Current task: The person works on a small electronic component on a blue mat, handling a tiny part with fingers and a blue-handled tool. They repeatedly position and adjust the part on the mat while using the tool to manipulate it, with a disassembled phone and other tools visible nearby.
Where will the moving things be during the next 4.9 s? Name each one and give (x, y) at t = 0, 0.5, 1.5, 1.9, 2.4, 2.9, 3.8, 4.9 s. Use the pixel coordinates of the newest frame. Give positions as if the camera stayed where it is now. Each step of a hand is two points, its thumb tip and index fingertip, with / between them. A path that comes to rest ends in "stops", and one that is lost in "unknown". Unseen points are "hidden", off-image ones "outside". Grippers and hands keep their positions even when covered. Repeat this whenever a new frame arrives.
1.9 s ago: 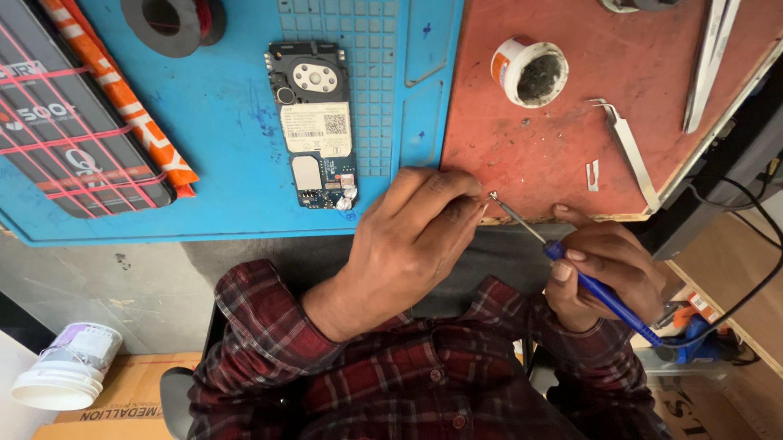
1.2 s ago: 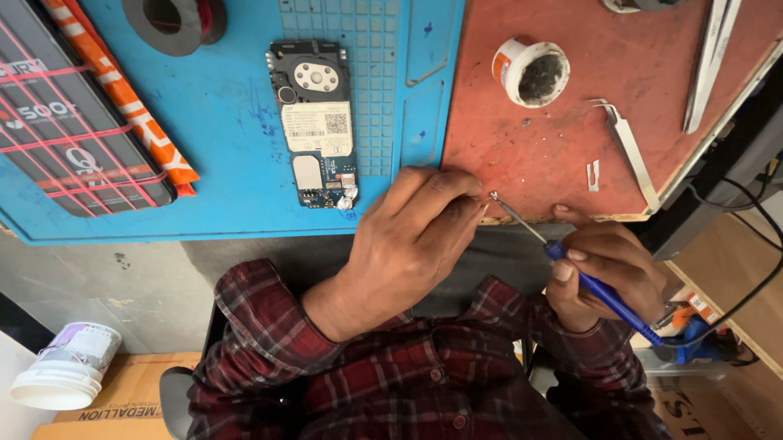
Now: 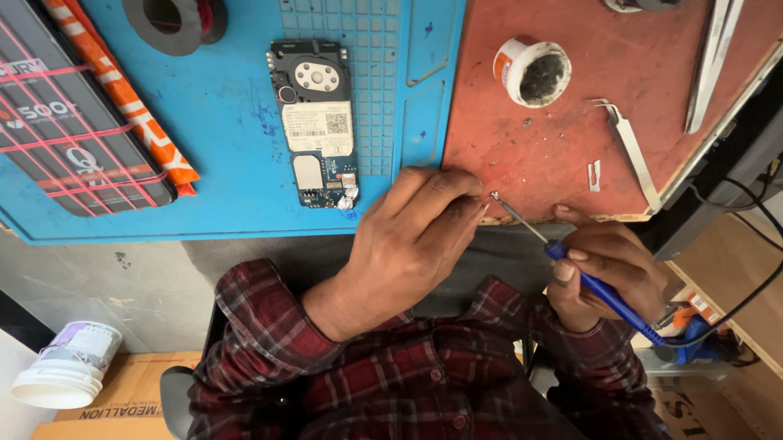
blue-handled soldering iron: (585, 279) (584, 279) (585, 277) (587, 277) (584, 277) (584, 277) (586, 278) (679, 271)
left hand: (478, 208)/(475, 202) (480, 208)/(474, 203) (481, 207)/(475, 202) (481, 207)/(474, 203) (482, 207)/(475, 203) (480, 209)/(475, 204) (480, 207)/(475, 203) (412, 200)/(433, 174)
right hand: (565, 259)/(584, 247) (563, 259)/(584, 248) (562, 260)/(585, 248) (565, 259)/(588, 246) (561, 257)/(584, 248) (562, 257)/(584, 247) (563, 261)/(585, 248) (652, 213)/(671, 225)

